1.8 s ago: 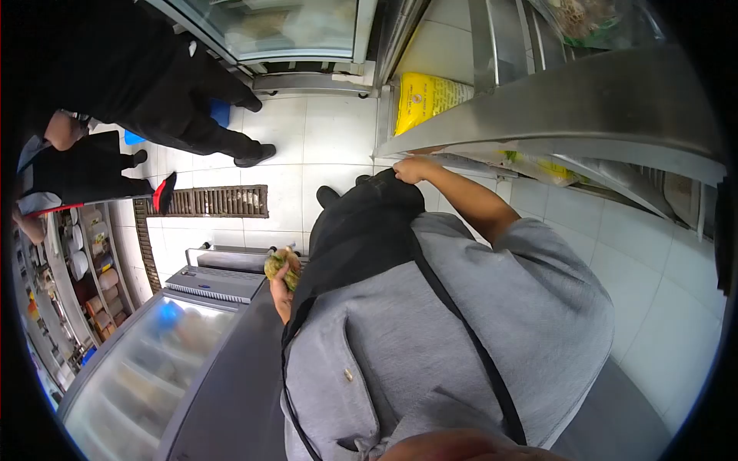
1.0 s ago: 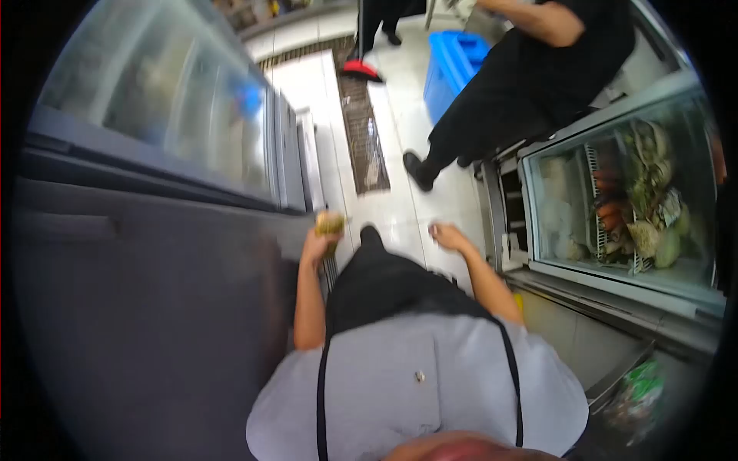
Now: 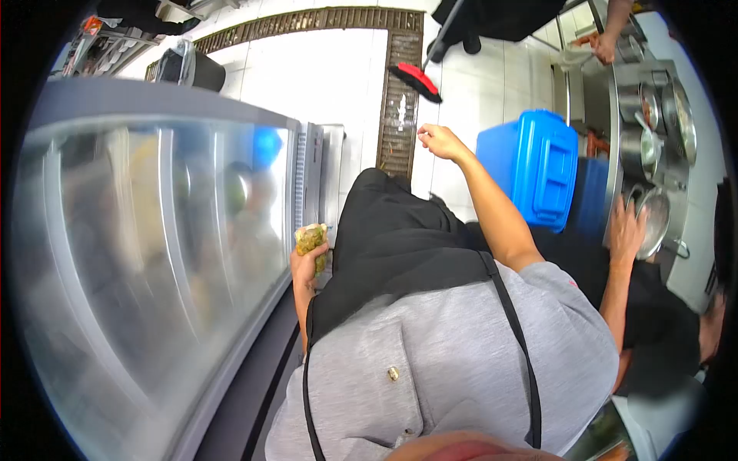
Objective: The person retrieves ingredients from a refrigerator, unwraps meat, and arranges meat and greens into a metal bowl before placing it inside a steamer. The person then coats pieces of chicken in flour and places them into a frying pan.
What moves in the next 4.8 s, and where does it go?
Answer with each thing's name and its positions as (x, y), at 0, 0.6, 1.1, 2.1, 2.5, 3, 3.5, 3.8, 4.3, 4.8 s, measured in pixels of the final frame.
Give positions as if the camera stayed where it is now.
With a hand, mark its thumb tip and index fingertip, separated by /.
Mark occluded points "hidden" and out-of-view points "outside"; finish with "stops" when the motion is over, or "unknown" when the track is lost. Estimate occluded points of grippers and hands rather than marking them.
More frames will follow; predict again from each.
green plastic bag: (311, 247) outside outside hidden hidden hidden hidden hidden hidden hidden
clear bag of meat: (308, 233) (301, 1) outside hidden hidden hidden hidden hidden hidden hidden
left hand: (325, 248)/(320, 239) outside outside unknown
right hand: (420, 136)/(419, 134) outside/(372, 3) outside unknown

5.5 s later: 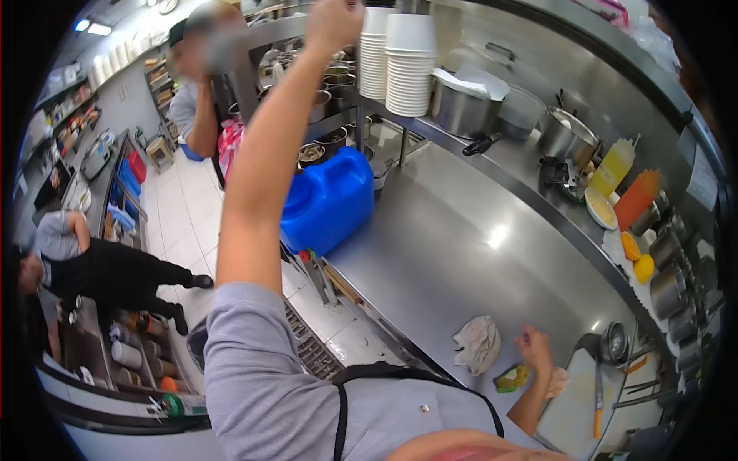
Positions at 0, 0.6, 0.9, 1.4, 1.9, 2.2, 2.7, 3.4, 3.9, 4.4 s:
green plastic bag: (512, 377) (512, 377) (512, 377) (523, 375) (526, 383) (536, 404) (544, 391) (559, 415) (560, 411) (568, 405)
knife with orange handle: (598, 405) (598, 405) (598, 405) (598, 405) (598, 405) (598, 405) (598, 405) (598, 405) (598, 415) (579, 427)
left hand: (358, 7)/(352, 1) outside (376, 19)/(378, 18) (362, 37)/(370, 33) (539, 184)/(556, 180) (521, 358)/(529, 358) (557, 399)/(558, 391) (569, 409)/(578, 405) (579, 418)/(582, 413) (586, 411)/(587, 405)
right hand: (517, 339)/(522, 325) (466, 327)/(477, 319) (449, 335)/(460, 332) (510, 378)/(517, 381) (531, 388)/(538, 389) (544, 409)/(547, 406) (548, 408)/(559, 400) (586, 407)/(586, 405) (592, 429)/(599, 421) (575, 436)/(572, 432)

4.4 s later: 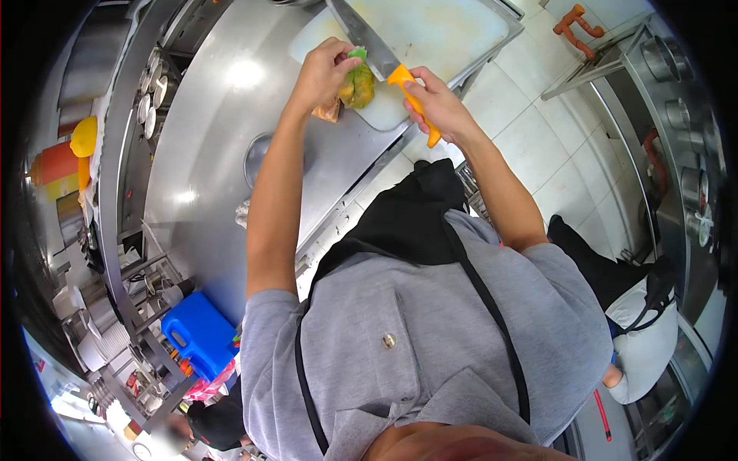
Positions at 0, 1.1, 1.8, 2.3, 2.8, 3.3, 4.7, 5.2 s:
green plastic bag: (356, 81) (352, 76) (327, 77) (333, 76) (234, 164) (239, 186) (225, 185) (214, 175)
small metal bowl: (263, 161) (263, 161) (263, 161) (263, 161) (263, 161) (263, 161) (263, 161) (272, 174)
knife with orange handle: (393, 70) (386, 103) (406, 102) (414, 31) stops
marinated meat pieces: hidden hidden hidden hidden hidden hidden (248, 201) (269, 181)
left hand: (359, 61)/(353, 54) (358, 49)/(354, 40) (319, 56)/(315, 52) (334, 93)/(315, 80) (265, 167)/(239, 163) (238, 202)/(241, 202) (223, 204)/(220, 204) (275, 199)/(275, 207)
right hand: (405, 86)/(400, 84) (395, 122)/(388, 121) (419, 121)/(407, 113) (357, 78)/(342, 61) (250, 143)/(250, 135) (250, 165)/(249, 163) (229, 174)/(222, 167) (219, 159)/(215, 151)

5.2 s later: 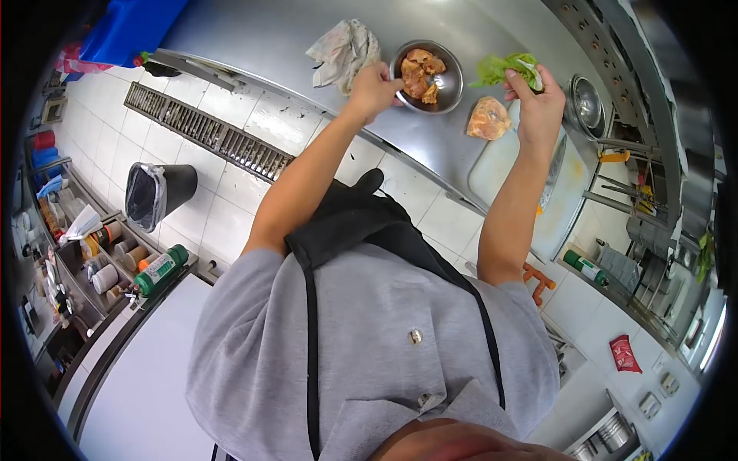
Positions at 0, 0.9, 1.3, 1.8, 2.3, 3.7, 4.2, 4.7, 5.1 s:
green plastic bag: (507, 70) (90, 244) hidden hidden hidden hidden hidden hidden hidden
small metal bowl: (427, 77) (160, 202) (147, 175) (169, 141) (175, 123) (223, 31) stops
marinated meat pieces: (422, 76) (157, 205) (142, 179) (167, 144) (173, 127) (209, 31) (213, 33) (200, 24) (199, 26)
left hand: (399, 83)/(390, 83) (159, 227)/(158, 233) (142, 199)/(141, 205) (158, 164)/(155, 169) (163, 146)/(158, 153) (208, 29)/(206, 18) (199, 34)/(203, 26) (191, 19)/(198, 12) (186, 19)/(193, 17)
right hand: (510, 70)/(514, 63) (96, 208)/(93, 202) (148, 167)/(130, 171) (179, 131)/(168, 135) (189, 119)/(178, 119) (211, 6)/(211, 8) (217, 19)/(216, 12) (203, 18)/(209, 8) (212, 9)/(215, 0)

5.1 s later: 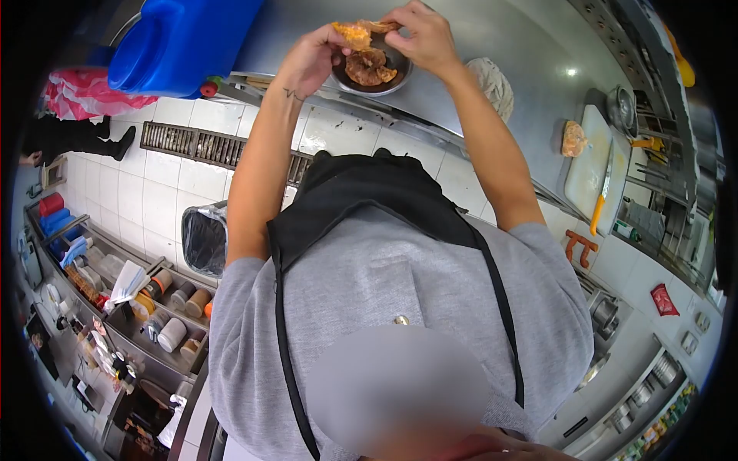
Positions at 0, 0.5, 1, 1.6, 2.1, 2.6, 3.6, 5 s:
marinated meat pieces: (366, 52) (368, 60) (364, 49) (376, 61) (376, 56) (376, 41) (370, 42) (373, 50)
left hand: (338, 36)/(349, 36) (341, 63)/(332, 50) (342, 71)/(334, 61) (356, 65)/(358, 55) (363, 68)/(364, 58) (379, 62)/(371, 55) (360, 35)/(364, 24) (352, 57)/(347, 45)
right hand: (388, 34)/(387, 22) (384, 49)/(383, 38) (362, 74)/(369, 66) (391, 52)/(386, 38) (397, 58)/(399, 47) (405, 51)/(404, 43) (373, 43)/(375, 32) (395, 43)/(391, 32)

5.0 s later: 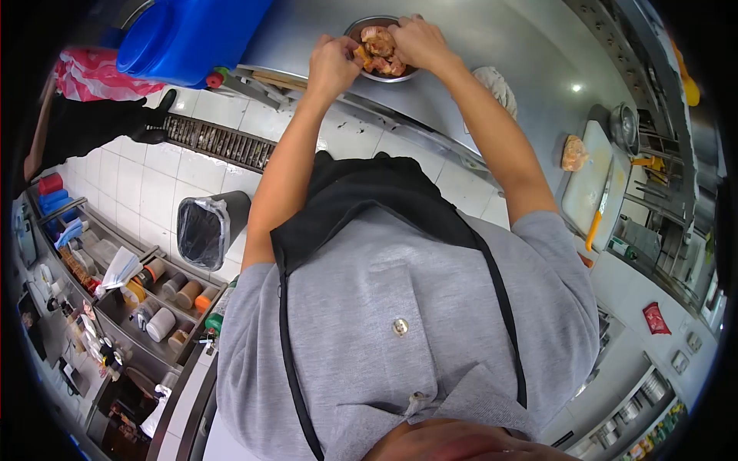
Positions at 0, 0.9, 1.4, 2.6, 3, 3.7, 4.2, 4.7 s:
gray cloth: (494, 93) (494, 93) (494, 93) (494, 93) (494, 93) (494, 93) (489, 104) (504, 107)
left hand: (358, 58)/(354, 45) (359, 58)/(353, 43) (384, 43)/(379, 37) (345, 49)/(340, 40) (352, 47)/(348, 36) (357, 50)/(345, 46) (446, 82)/(446, 63) (462, 100)/(469, 86)
right hand: (402, 47)/(399, 35) (389, 33)/(394, 27) (386, 33)/(380, 35) (379, 41)/(382, 31) (408, 34)/(406, 25) (396, 46)/(373, 27) (491, 103)/(496, 84) (514, 111)/(516, 98)

